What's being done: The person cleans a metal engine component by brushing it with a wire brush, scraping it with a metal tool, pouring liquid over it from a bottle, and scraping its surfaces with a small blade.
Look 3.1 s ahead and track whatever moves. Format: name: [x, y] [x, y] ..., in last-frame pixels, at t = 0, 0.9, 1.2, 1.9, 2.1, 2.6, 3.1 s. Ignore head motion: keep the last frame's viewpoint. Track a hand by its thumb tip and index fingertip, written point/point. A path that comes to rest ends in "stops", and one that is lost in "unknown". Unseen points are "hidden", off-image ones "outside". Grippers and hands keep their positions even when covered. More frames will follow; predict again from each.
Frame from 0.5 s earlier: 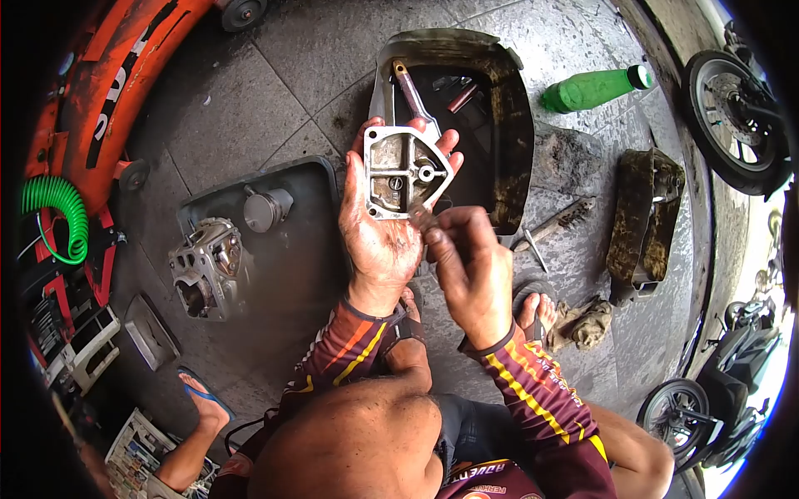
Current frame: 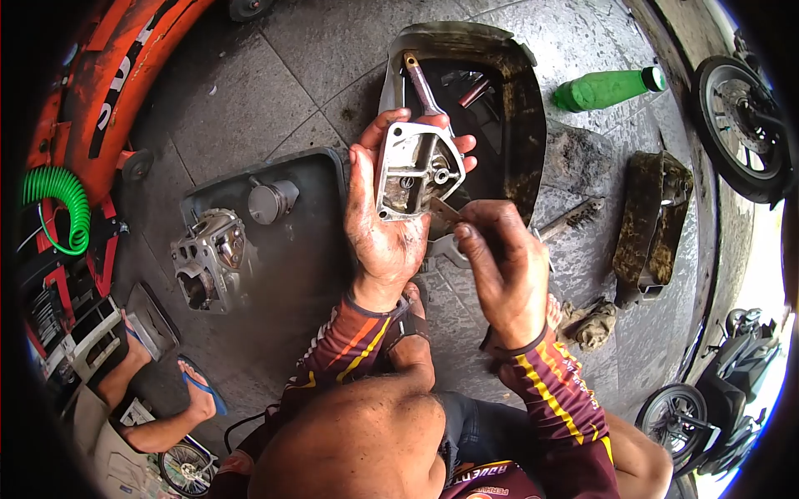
silver metal engine cover: [417, 171] [405, 183] [407, 183] [409, 180] [405, 180] stops
small scraper blade: [444, 212] [432, 230] [437, 226] [436, 224] [436, 227] [433, 227] [430, 228]
left hand: [342, 153]/[400, 106] [331, 217]/[389, 126] [330, 218]/[392, 125] [316, 209]/[382, 121] [312, 208]/[378, 120] [306, 206]/[373, 119] [300, 205]/[372, 121]
right hand: [464, 227]/[468, 214] [445, 258]/[452, 242] [455, 248]/[462, 236] [453, 249]/[460, 235] [451, 250]/[458, 237] [448, 252]/[455, 239] [446, 257]/[449, 241]

